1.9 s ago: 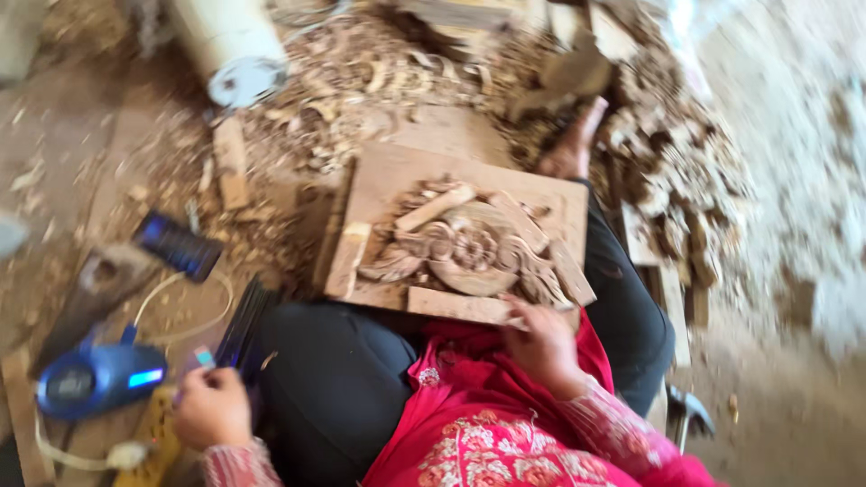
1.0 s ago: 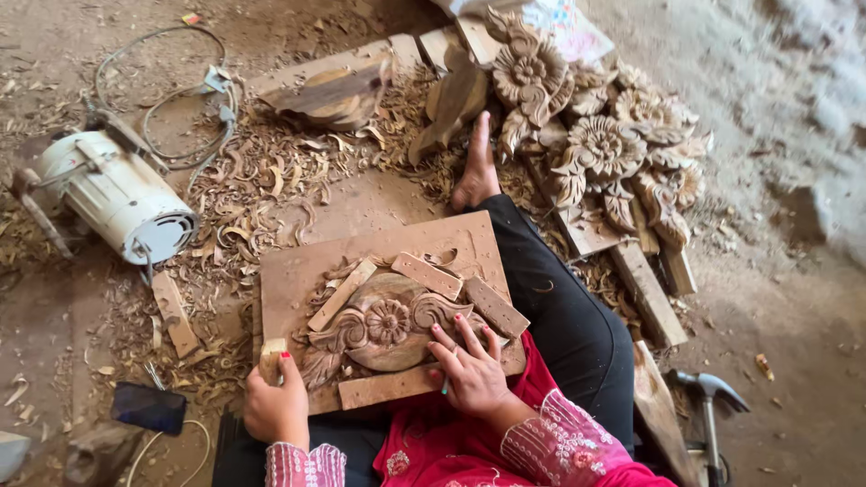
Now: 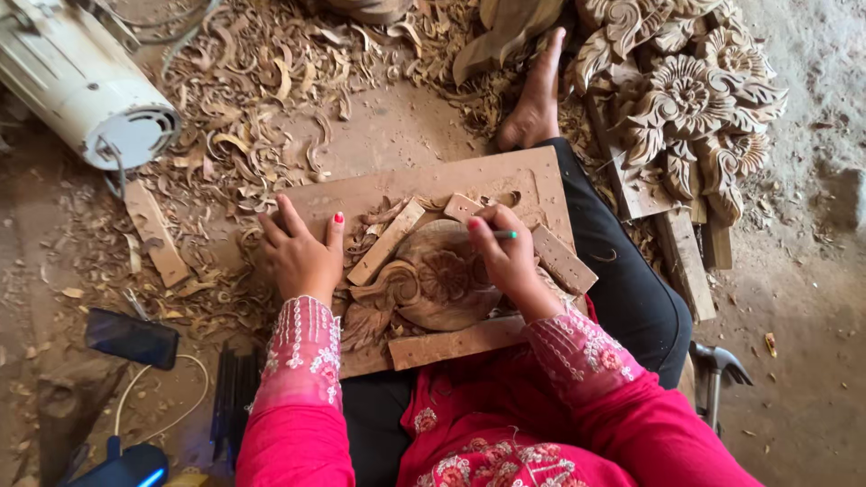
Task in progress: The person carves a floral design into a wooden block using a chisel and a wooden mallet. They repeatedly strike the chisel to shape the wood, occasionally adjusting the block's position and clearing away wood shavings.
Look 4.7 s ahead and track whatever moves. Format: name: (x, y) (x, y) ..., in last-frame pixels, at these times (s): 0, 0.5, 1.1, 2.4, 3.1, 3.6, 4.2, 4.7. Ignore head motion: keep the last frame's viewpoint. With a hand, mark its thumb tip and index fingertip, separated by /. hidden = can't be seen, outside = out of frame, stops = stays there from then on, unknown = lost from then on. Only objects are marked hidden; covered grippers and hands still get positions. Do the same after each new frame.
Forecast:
short teal pencil: (502, 234) (480, 237) (480, 236) (477, 252) (450, 236) (452, 239) (464, 251) (465, 250)
right hand: (477, 221)/(475, 229) (464, 229)/(471, 223) (466, 228)/(474, 227) (459, 250)/(467, 245) (438, 233)/(446, 229) (438, 237)/(446, 233) (444, 243)/(452, 239) (445, 248)/(453, 244)

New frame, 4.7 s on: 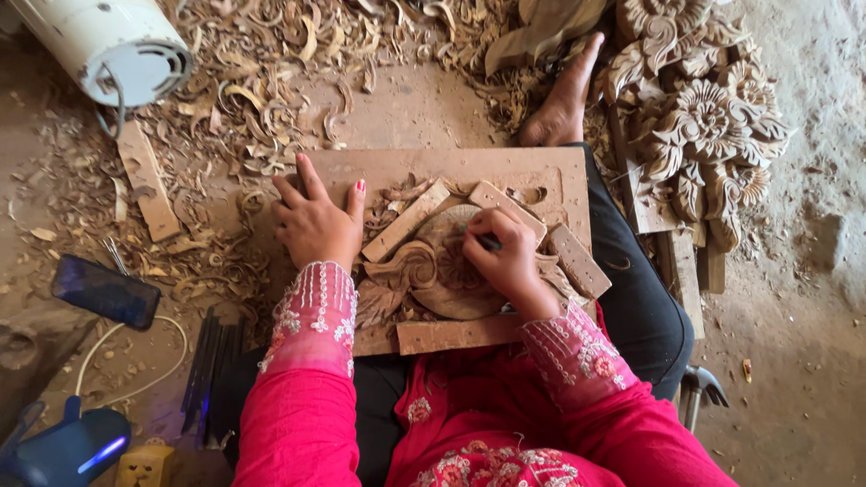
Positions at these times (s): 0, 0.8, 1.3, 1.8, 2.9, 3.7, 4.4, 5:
short teal pencil: (487, 242) (524, 237) (513, 235) (512, 237) (509, 246) (520, 254) stops
right hand: (466, 238)/(475, 234) (505, 224)/(513, 225) (501, 225)/(509, 226) (497, 229)/(505, 228) (489, 239)/(499, 238) (501, 249)/(512, 245) (509, 238)/(518, 239) (510, 235)/(520, 237)

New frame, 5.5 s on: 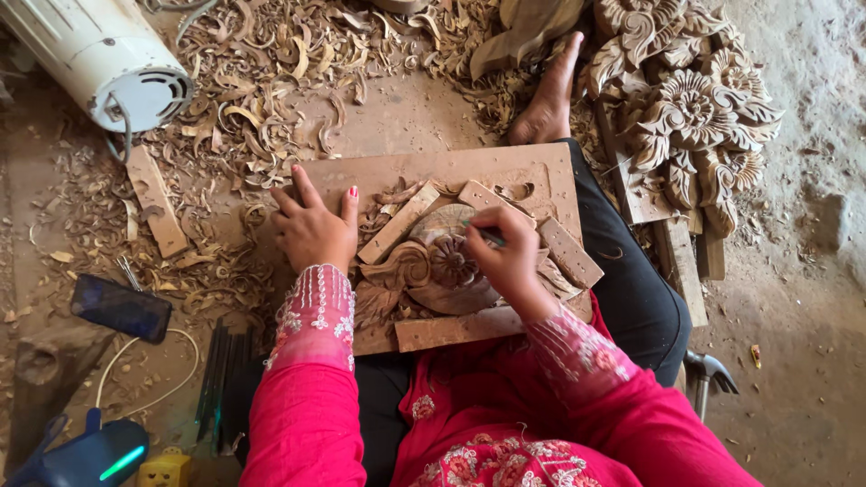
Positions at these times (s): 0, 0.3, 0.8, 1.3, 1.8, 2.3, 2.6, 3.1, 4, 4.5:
short teal pencil: (491, 237) (458, 234) (468, 244) (467, 239) (450, 236) (447, 239) (454, 240) (452, 242) (456, 244) (461, 251)
right hand: (471, 229)/(479, 225) (441, 230)/(449, 226) (446, 235)/(458, 234) (450, 235)/(461, 235) (437, 231)/(446, 230) (431, 234)/(442, 233) (436, 236)/(448, 237) (432, 236)/(442, 235) (440, 241)/(451, 240) (445, 246)/(456, 245)

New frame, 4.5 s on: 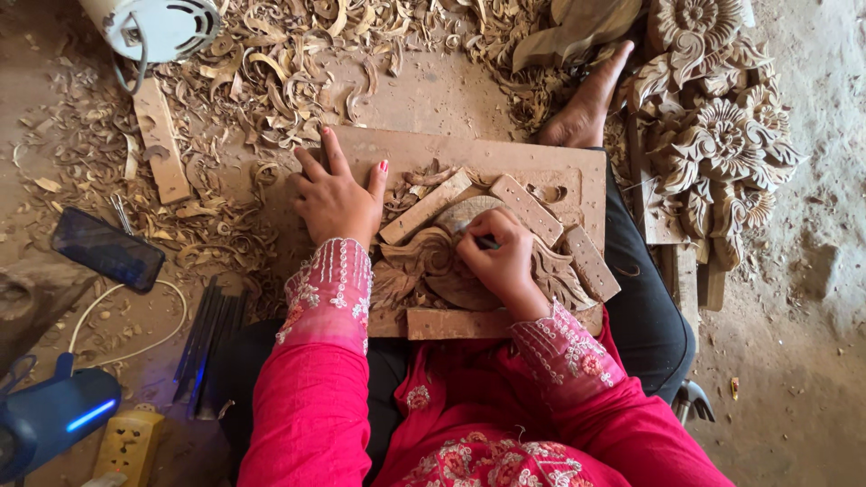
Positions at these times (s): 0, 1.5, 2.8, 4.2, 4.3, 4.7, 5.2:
short teal pencil: (483, 242) (194, 373) hidden (186, 352) stops
thin steel chisel: hidden hidden hidden (277, 284) (267, 279) (261, 276) (326, 292)
wooden block mallet: hidden hidden hidden hidden (646, 384) (632, 391) (695, 383)
left hand: (381, 163)/(321, 125) (185, 398)/(170, 403) (265, 289)/(269, 305) (317, 304)/(325, 311) (308, 299)/(318, 306) (296, 298)/(311, 304) (361, 285)/(362, 279)
right hand: (467, 234)/(478, 235) (471, 395)/(470, 372) (518, 183)/(520, 171) (636, 250)/(653, 235) (659, 292)/(689, 279) (597, 394)/(643, 363) (656, 381)/(679, 369)

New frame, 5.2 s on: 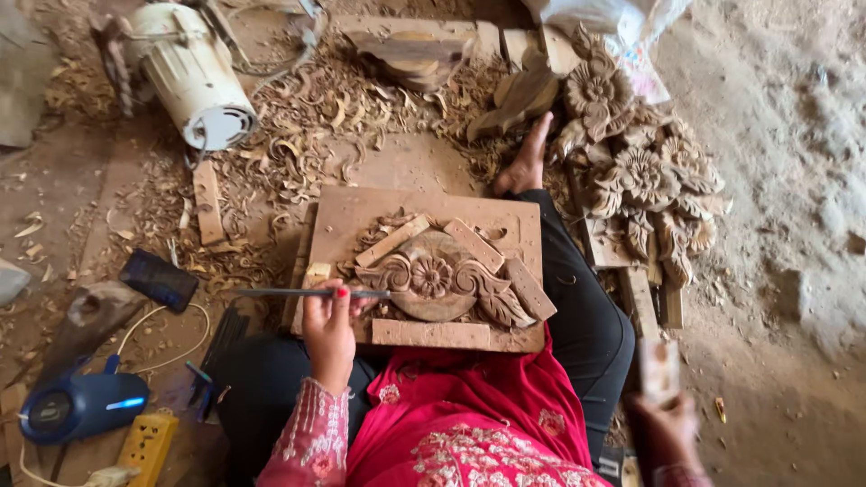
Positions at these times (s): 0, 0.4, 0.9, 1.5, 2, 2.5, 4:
thin steel chisel: (311, 292) (374, 213) (406, 183) (417, 180) (426, 175) (439, 176) (480, 188)
wooden block mallet: (658, 386) (617, 284) (573, 259) (548, 135) (477, 59) (451, 80) (584, 59)
left hand: (341, 287)/(343, 284) (401, 216)/(397, 217) (432, 192)/(422, 192) (439, 193)/(428, 189) (445, 197)/(436, 194) (452, 200)/(443, 196) (458, 218)/(465, 193)
right hand: (627, 390)/(652, 381) (607, 315)/(639, 285) (573, 303)/(600, 253) (542, 203)/(580, 145) (459, 72)/(469, 50) (483, 114)/(480, 61) (556, 143)/(562, 89)

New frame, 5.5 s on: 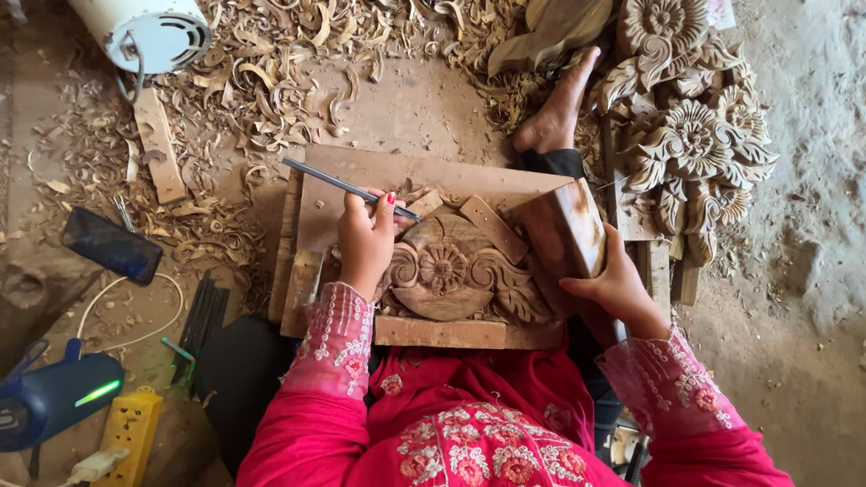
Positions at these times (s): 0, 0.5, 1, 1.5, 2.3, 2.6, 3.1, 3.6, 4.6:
thin steel chisel: (350, 189) (356, 188) (387, 169) (403, 166) (434, 163) (441, 162) (456, 173) (465, 175) (332, 205)
wooden block mallet: (566, 243) (564, 241) (450, 44) (427, 46) (555, 50) (595, 38) (511, 111) (584, 74) (552, 237)
left hand: (390, 197)/(381, 195) (393, 195)/(383, 194) (411, 193)/(401, 192) (423, 195)/(411, 191) (441, 199)/(432, 190) (445, 200)/(437, 191) (449, 207)/(440, 194) (444, 212)/(441, 195) (371, 210)/(362, 210)
right hand: (563, 283)/(601, 223) (560, 282)/(597, 221) (457, 109)/(482, 24) (452, 98)/(437, 16) (496, 73)/outside (544, 90)/(544, 68) (547, 132)/(564, 76) (546, 145)/(604, 63) (552, 280)/(586, 212)

